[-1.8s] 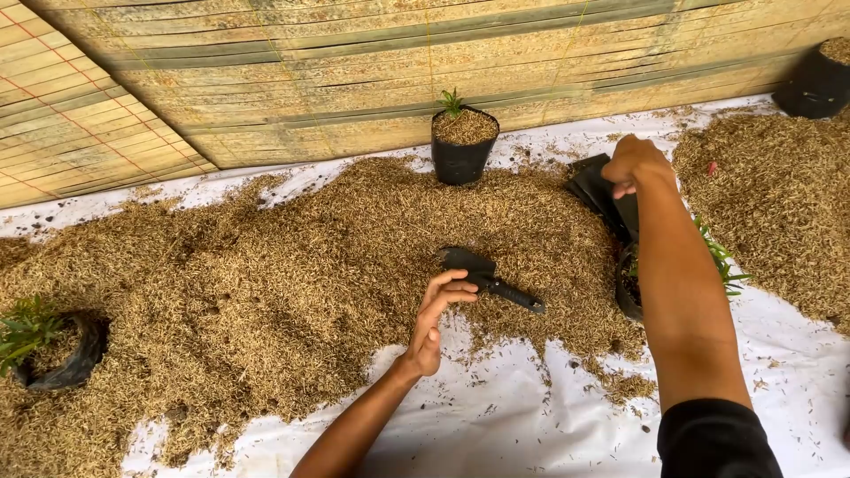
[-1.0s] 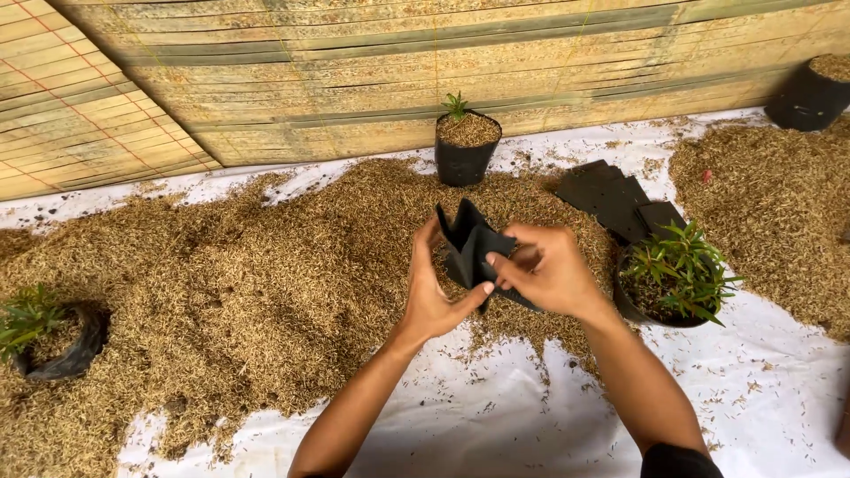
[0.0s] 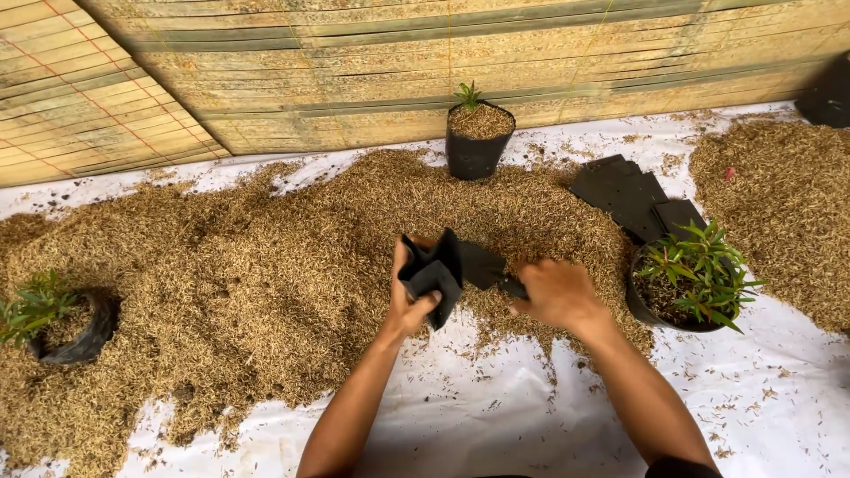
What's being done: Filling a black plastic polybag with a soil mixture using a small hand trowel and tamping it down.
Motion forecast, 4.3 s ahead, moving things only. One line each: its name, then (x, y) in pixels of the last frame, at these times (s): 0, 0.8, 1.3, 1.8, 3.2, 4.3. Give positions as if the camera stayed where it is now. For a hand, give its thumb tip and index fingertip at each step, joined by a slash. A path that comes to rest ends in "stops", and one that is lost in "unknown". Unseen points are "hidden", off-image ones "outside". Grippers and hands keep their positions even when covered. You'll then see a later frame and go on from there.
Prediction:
black plastic polybag: (433, 274) (404, 268) (385, 270) (377, 272) stops
small black hand trowel: (497, 276) (416, 317) (422, 307) (473, 266) (538, 325) (467, 285)
left hand: (449, 302)/(437, 248) (417, 275)/(409, 233) (402, 282)/(394, 255) (390, 287)/(395, 283) (382, 270)/(383, 236) (372, 277)/(392, 285)
right hand: (522, 308)/(529, 295) (418, 332)/(416, 332) (425, 322)/(426, 314) (493, 298)/(490, 297) (591, 326)/(575, 330) (498, 301)/(482, 293)

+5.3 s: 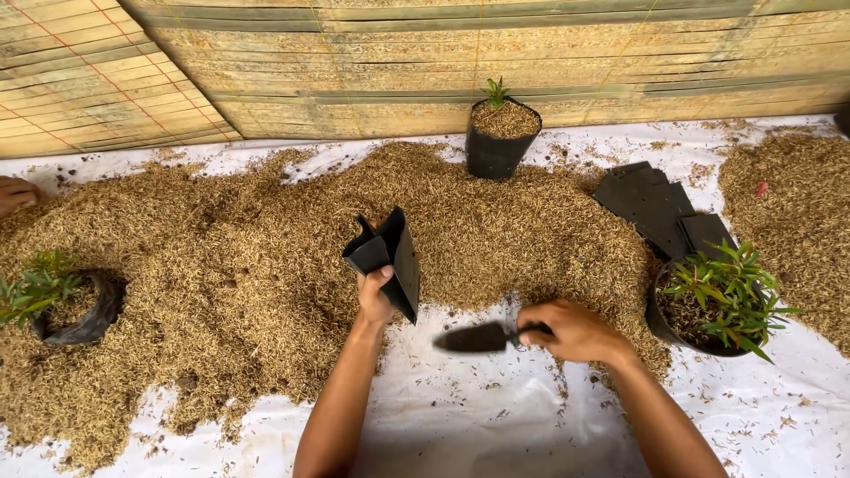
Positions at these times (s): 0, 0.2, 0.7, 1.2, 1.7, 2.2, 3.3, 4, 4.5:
black plastic polybag: (388, 260) (390, 261) (416, 276) (449, 294) (473, 310) (487, 318) (471, 325) (479, 332) (475, 315)
small black hand trowel: (498, 336) (488, 292) (487, 287) (553, 262) (566, 292) (540, 274) (506, 345) (507, 338) (499, 319)
left hand: (392, 268)/(391, 226) (394, 267)/(392, 226) (436, 288)/(427, 247) (453, 304)/(448, 269) (481, 315)/(475, 278) (496, 317)/(488, 285) (465, 293)/(469, 288) (447, 296)/(454, 296) (462, 294)/(470, 293)
right hand: (536, 338)/(517, 332) (519, 304)/(511, 299) (504, 292)/(506, 289) (573, 269)/(577, 268) (591, 298)/(587, 292) (546, 273)/(559, 253) (516, 357)/(496, 354) (526, 346)/(499, 346) (515, 320)/(485, 323)

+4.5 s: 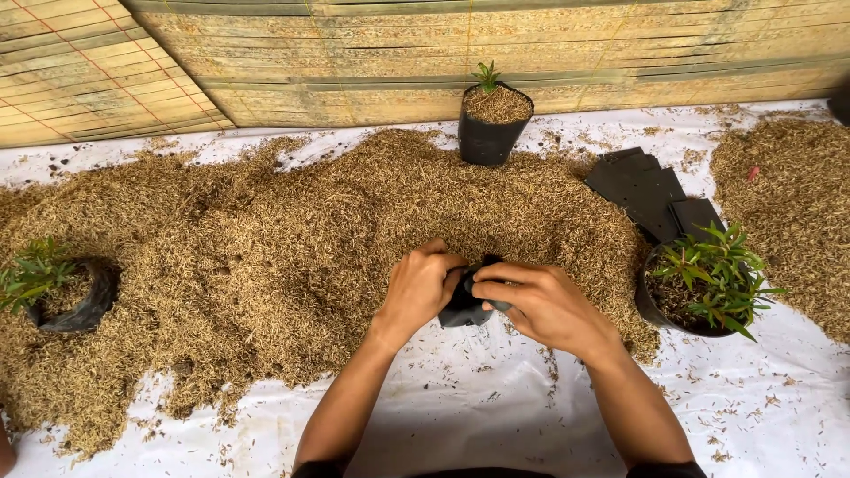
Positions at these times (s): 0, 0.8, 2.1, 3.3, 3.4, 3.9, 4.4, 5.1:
black plastic polybag: (466, 296) (475, 285) (479, 309) (480, 305) (480, 305) (475, 305) stops
left hand: (454, 276)/(462, 274) (466, 290)/(447, 254) (447, 298)/(455, 259) (445, 249)/(451, 268) (429, 236)/(473, 247) (423, 275)/(478, 258) (410, 287)/(464, 262) (408, 286)/(465, 272)
right hand: (504, 298)/(474, 301) (516, 316)/(498, 308) (501, 318)/(473, 295) (514, 309)/(487, 290) (503, 313)/(473, 296) (503, 310)/(477, 291) (500, 311)/(480, 294) (504, 322)/(489, 307)

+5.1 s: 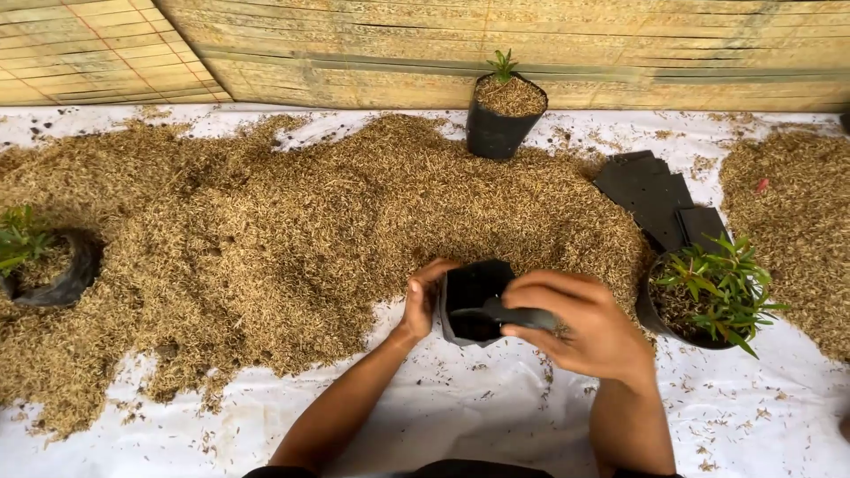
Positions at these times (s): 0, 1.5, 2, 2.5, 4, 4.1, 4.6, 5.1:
small black hand trowel: (495, 312) (508, 258) (516, 255) (564, 267) (504, 310) (508, 301) (498, 293) (491, 297)
left hand: (411, 283)/(469, 271) (417, 278)/(480, 266) (413, 280)/(478, 268) (454, 262)/(467, 249) (479, 275)/(488, 265) stops
right hand: (514, 330)/(501, 314) (542, 288)/(522, 278) (534, 277)/(526, 272) (585, 282)/(589, 272) (505, 321)/(485, 312) (517, 316)/(499, 302) (492, 302)/(486, 295) (482, 308)/(477, 302)

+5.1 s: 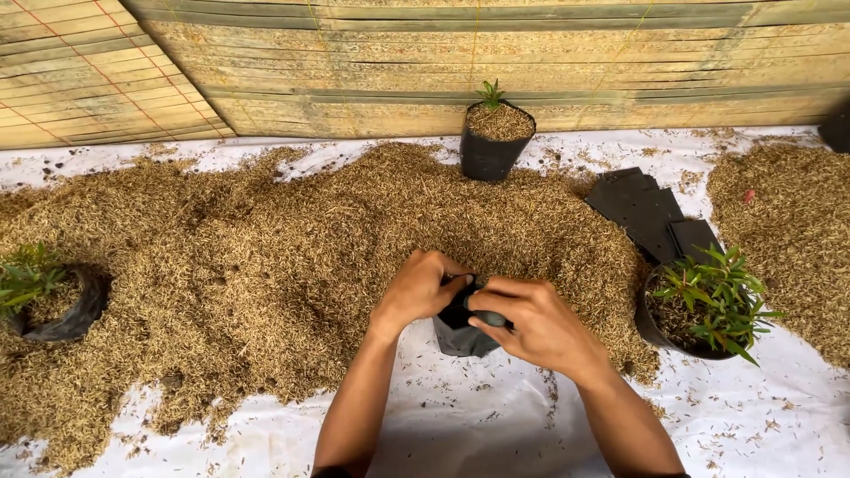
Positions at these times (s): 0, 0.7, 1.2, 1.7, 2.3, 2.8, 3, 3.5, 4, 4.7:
small black hand trowel: (483, 313) (502, 314) (492, 321) (493, 317) (475, 308) (468, 317) (469, 322) (474, 336) (491, 319) (477, 316)
left hand: (471, 289)/(478, 283) (460, 297)/(446, 299) (476, 356)/(468, 354) (449, 353)/(455, 336) (405, 275)/(468, 274) (407, 280)/(467, 279) (411, 280)/(470, 278) (408, 277)/(474, 280) (420, 258)/(492, 281) (425, 260)/(490, 278)
right hand: (475, 325)/(470, 319) (504, 325)/(491, 313) (498, 333)/(483, 321) (496, 330)/(478, 318) (478, 316)/(463, 309) (472, 326)/(453, 316) (476, 332)/(453, 320) (478, 350)/(460, 341) (498, 330)/(481, 321) (478, 328)/(463, 317)

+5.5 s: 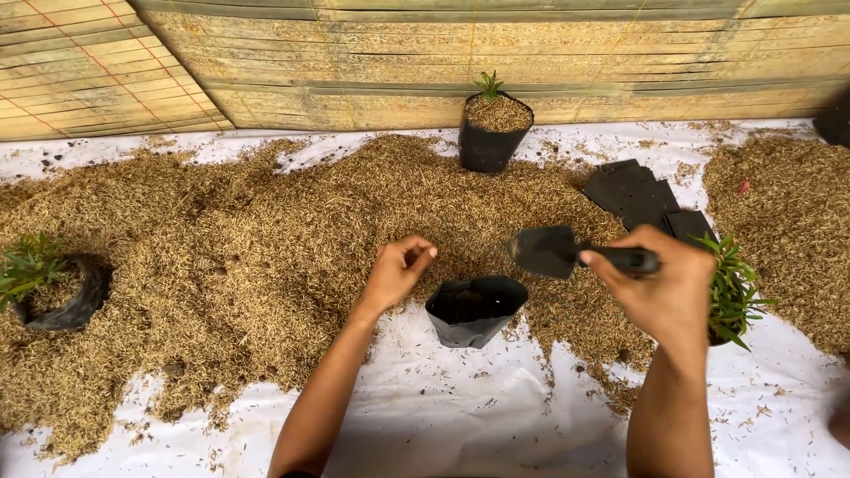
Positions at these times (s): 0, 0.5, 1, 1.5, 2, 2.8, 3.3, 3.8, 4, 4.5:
small black hand trowel: (578, 254) (521, 275) (479, 252) (542, 269) (531, 263) (494, 289) (479, 302) (481, 299) (484, 297) (493, 293)
left hand: (432, 256)/(437, 257) (428, 293)/(427, 282) (380, 261)/(414, 269) (405, 281)/(450, 273) (466, 273)/(469, 239) (413, 278)/(473, 274) (423, 264)/(485, 270) (452, 243)/(499, 266) (455, 248)/(502, 276) (472, 250)/(513, 277)
right hand: (591, 255)/(606, 256) (553, 289)/(543, 281) (510, 259)/(500, 253) (579, 275)/(568, 258) (553, 278)/(569, 255) (483, 293)/(479, 292) (478, 303)/(468, 300) (479, 298)/(465, 297) (486, 300)/(475, 297) (500, 293)/(489, 291)

